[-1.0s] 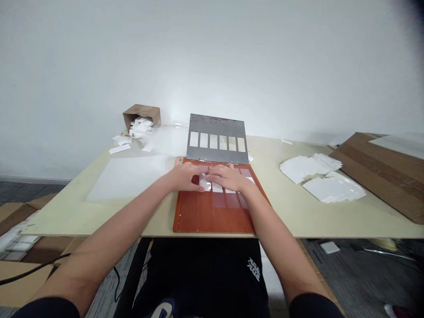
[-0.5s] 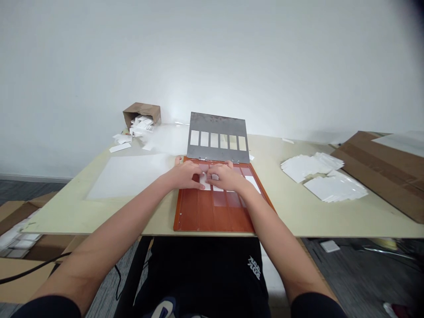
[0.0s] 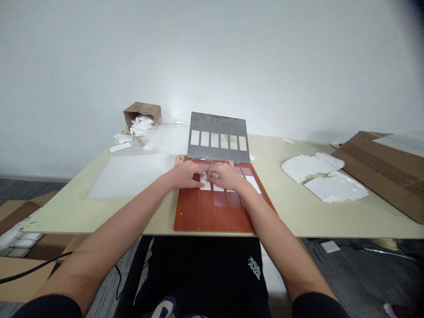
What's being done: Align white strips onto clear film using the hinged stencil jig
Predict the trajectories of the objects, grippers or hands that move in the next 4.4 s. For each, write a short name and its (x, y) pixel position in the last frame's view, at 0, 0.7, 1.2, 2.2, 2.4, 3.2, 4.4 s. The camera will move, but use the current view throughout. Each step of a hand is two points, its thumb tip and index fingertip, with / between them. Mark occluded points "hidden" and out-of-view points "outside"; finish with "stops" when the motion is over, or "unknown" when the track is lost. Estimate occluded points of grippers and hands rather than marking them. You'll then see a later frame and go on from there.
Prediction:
white strip in clear film sleeve: (205, 182) (205, 182) (205, 179) (206, 209) stops
left hand: (204, 186)/(201, 181) (205, 186)/(204, 170) (218, 203)/(211, 197) (212, 242)/(220, 228) (214, 241)/(217, 227) (219, 242)/(215, 226) (219, 244)/(215, 229)
right hand: (209, 179)/(211, 182) (209, 178)/(206, 172) (209, 178)/(206, 178) (210, 200)/(204, 200) (208, 194)/(208, 194) (212, 206)/(210, 212) (214, 210)/(208, 214)

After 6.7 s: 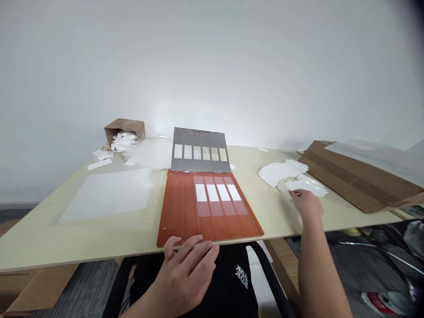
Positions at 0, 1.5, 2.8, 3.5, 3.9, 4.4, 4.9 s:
left hand: (212, 261)/(217, 251) (184, 180)/(203, 178) (214, 224)/(205, 207) (215, 218)/(206, 204) stops
right hand: (290, 192)/(291, 194) (209, 187)/(195, 208) (215, 195)/(201, 199) (204, 193)/(204, 197) (204, 193)/(207, 196) stops

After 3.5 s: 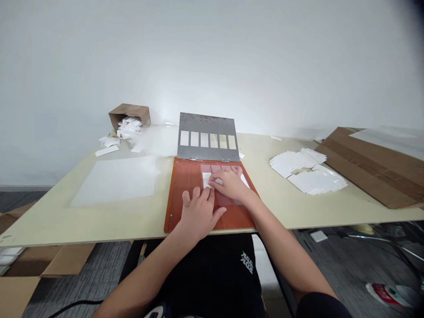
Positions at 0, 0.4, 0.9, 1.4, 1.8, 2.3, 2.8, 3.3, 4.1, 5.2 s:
white strip in clear film sleeve: (207, 181) (207, 180) (207, 181) (207, 180) (207, 180) (207, 181) (211, 206) stops
left hand: (222, 206)/(213, 192) (223, 204)/(212, 193) (223, 204)/(211, 197) (223, 204)/(211, 193) (223, 203)/(212, 193) (225, 204)/(212, 194) (237, 248)/(219, 221) stops
right hand: (211, 181)/(211, 185) (211, 180)/(214, 184) (211, 178)/(213, 181) (211, 177)/(212, 181) (211, 178)/(212, 181) (211, 179)/(208, 180) (216, 204)/(212, 203) (220, 192)/(212, 196) (217, 193)/(212, 198) (216, 192)/(212, 197)

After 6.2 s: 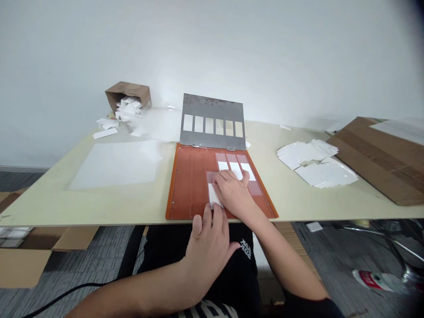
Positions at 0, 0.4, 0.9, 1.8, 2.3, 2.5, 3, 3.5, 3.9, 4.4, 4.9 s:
left hand: (236, 239)/(221, 210) (237, 237)/(221, 211) (235, 236)/(223, 210) (233, 234)/(223, 208) (233, 233)/(223, 208) (233, 233)/(223, 208) (233, 234)/(223, 209) (233, 235)/(223, 209) (234, 234)/(223, 208) (230, 236)/(222, 210) (218, 219)/(222, 213)
right hand: (218, 181)/(215, 186) (218, 181)/(214, 187) (220, 184)/(214, 188) (217, 177)/(214, 181) (222, 182)/(217, 187) (223, 191)/(219, 197) (223, 194)/(217, 198) (223, 194)/(218, 198) (224, 195)/(218, 198) (227, 193)/(212, 203) (222, 189)/(216, 187)

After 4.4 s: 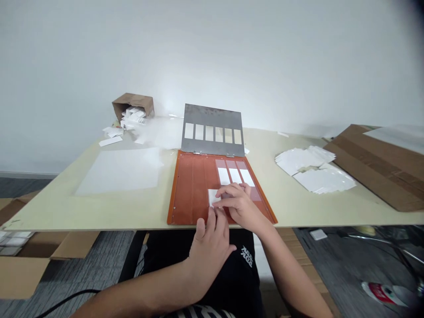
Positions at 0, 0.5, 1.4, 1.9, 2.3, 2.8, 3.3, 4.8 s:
white strip in clear film sleeve: (214, 199) (215, 202) (243, 195) (290, 158) (285, 163) (278, 160) hidden hidden
white strip in clear film sleeve: (224, 176) (224, 176) (224, 176) (224, 176) (224, 176) (224, 176) (224, 176) (233, 195)
left hand: (231, 241)/(222, 215) (218, 224)/(222, 218) (245, 220)/(250, 221) (248, 225)/(250, 216) (249, 218)/(249, 207) (243, 218)/(238, 208) (244, 224)/(236, 207) (230, 198)/(236, 205)
right hand: (227, 198)/(212, 208) (222, 194)/(216, 193) (247, 194)/(249, 185) (291, 161)/(291, 155) (288, 168)/(287, 163) (273, 160)/(271, 156) (232, 179)/(225, 180) (244, 206)/(235, 191)

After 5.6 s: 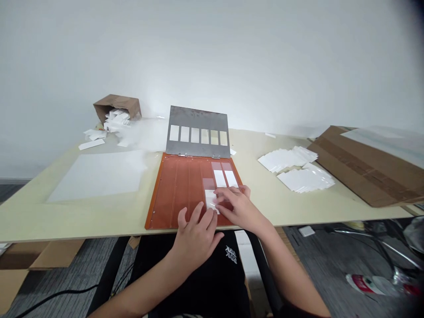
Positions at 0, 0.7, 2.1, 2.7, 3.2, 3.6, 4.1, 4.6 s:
left hand: (222, 230)/(217, 216) (224, 232)/(217, 213) (225, 237)/(218, 214) stops
right hand: (220, 205)/(214, 196) (214, 197)/(211, 196) (216, 198)/(212, 201) (216, 200)/(211, 204) (217, 200)/(212, 205) (218, 201)/(211, 205) (222, 200)/(205, 202) (225, 199)/(209, 207)

